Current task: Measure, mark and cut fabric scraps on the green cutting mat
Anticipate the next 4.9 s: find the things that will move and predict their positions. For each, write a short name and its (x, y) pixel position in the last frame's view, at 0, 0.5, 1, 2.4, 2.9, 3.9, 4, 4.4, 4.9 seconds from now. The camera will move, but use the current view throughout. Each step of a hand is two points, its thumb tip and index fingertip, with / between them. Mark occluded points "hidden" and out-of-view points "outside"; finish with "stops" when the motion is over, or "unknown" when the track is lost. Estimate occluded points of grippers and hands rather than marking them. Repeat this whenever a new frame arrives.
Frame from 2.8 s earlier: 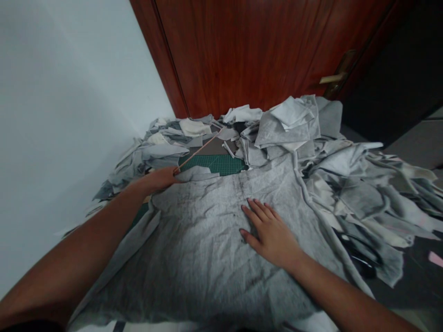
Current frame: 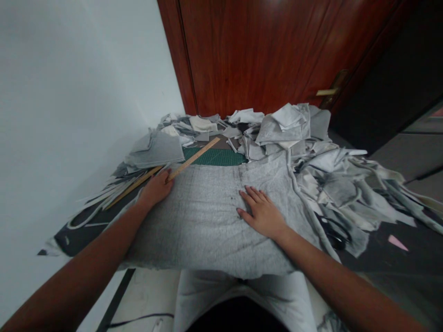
large gray fabric piece: (215, 217) (217, 212) (217, 214) (206, 211) (200, 212) (191, 219) (191, 218) (192, 218) (182, 219)
wooden ruler: (194, 158) (184, 156) (221, 179) (217, 197) (215, 196) (193, 201) stops
left hand: (171, 179)/(172, 173) (162, 177)/(160, 175) (204, 208)/(206, 214) unknown
right hand: (239, 210)/(240, 192) (240, 210)/(241, 192) (240, 210)/(242, 192) (220, 218)/(217, 197) (227, 214)/(227, 192) (290, 180)/(290, 173) (295, 177)/(295, 171) (270, 182)/(272, 176) (250, 178)/(253, 180)

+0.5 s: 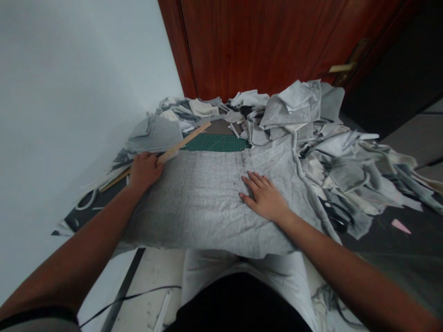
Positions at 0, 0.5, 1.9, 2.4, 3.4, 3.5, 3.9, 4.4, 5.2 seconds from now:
large gray fabric piece: (218, 198) (219, 200) (208, 197) (201, 197) (193, 205) (193, 204) (194, 204) (184, 204) (177, 205)
wooden ruler: (184, 142) (222, 165) (219, 183) (216, 182) (195, 187) stops
left hand: (162, 163)/(160, 162) (205, 193)/(208, 199) unknown
right hand: (241, 196)/(243, 178) (242, 196)/(244, 178) (222, 203)/(219, 183) (228, 199)/(228, 179) (293, 166)/(293, 160) (299, 163)/(299, 158) (272, 169)/(275, 163) (252, 165)/(255, 166) (227, 171)/(225, 162)

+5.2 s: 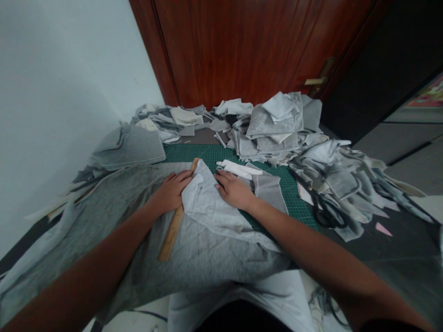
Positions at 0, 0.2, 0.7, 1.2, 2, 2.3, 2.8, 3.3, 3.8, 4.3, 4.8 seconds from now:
large gray fabric piece: (159, 231) (157, 231) (154, 237) (155, 241) (153, 237) (162, 231) (173, 224) (193, 225) (191, 229) stops
wooden ruler: (180, 208) (180, 209) (180, 210) (180, 210) (179, 209) (181, 207) (194, 198) (229, 197) (231, 205) stops
small gray fabric square: (270, 192) (270, 192) (291, 174) (294, 174) (300, 175) stops
white fabric strip: (239, 170) (246, 165) (270, 155) (273, 154) (278, 151) stops
left hand: (190, 192)/(197, 179) (190, 193)/(197, 180) (190, 193)/(196, 178) (190, 194)/(197, 179) (195, 191)/(197, 179) (192, 187)/(195, 180) (205, 176)/(205, 169) (225, 174)/(225, 167) (226, 181)/(229, 171) (222, 179)/(227, 169) (213, 175)/(215, 165)
right hand: (217, 185)/(214, 175) (217, 179)/(217, 170) (245, 156)/(249, 145) (263, 148)/(268, 139) (233, 192)/(228, 191) (253, 180)/(251, 169) (231, 183)/(232, 169) (237, 182)/(237, 168) (240, 185)/(242, 171) (233, 166)/(233, 157) (224, 175)/(220, 167)

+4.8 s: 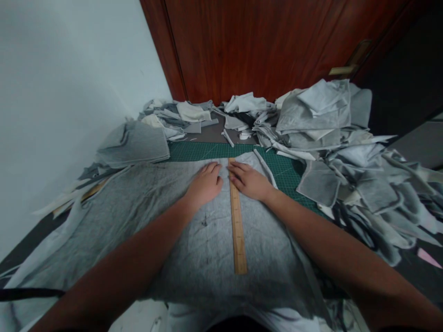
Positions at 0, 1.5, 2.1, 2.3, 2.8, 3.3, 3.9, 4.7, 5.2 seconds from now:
wooden ruler: (236, 214) (236, 216) (234, 216) (234, 216) (236, 215) (236, 212) (237, 210) (237, 200) (241, 201)
left hand: (219, 178)/(221, 166) (227, 186)/(237, 183) (227, 185)/(234, 182) (227, 185)/(234, 181) (229, 184)/(232, 176) (229, 185)/(231, 173) (229, 184)/(234, 173) (235, 190)/(239, 180) (238, 194)/(241, 181)
right hand: (230, 178)/(227, 168) (234, 159)/(230, 156) (238, 157)/(237, 157) (242, 152)/(240, 151) (234, 182)/(230, 171) (232, 217)/(231, 188) (243, 274)/(223, 214) (237, 257)/(232, 206) (245, 258)/(235, 211)

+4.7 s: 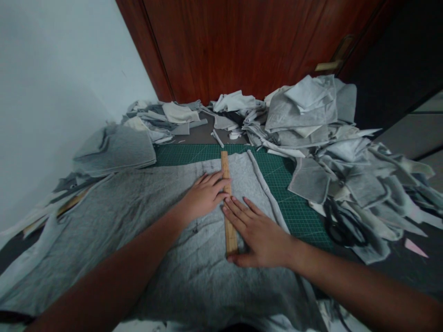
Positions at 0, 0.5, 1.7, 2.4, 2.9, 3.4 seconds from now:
wooden ruler: (228, 204) (233, 204) (236, 205) stops
pink tailor's chalk: (415, 247) (415, 247) (415, 247) (415, 247) (403, 236) hidden
left hand: (226, 193)/(230, 182) (229, 197)/(232, 183) (233, 200)/(237, 185) stops
right hand: (229, 265)/(223, 210) (238, 264)/(227, 215) (244, 267)/(230, 216) (339, 232)/(335, 213) (406, 242)/(400, 235) unknown

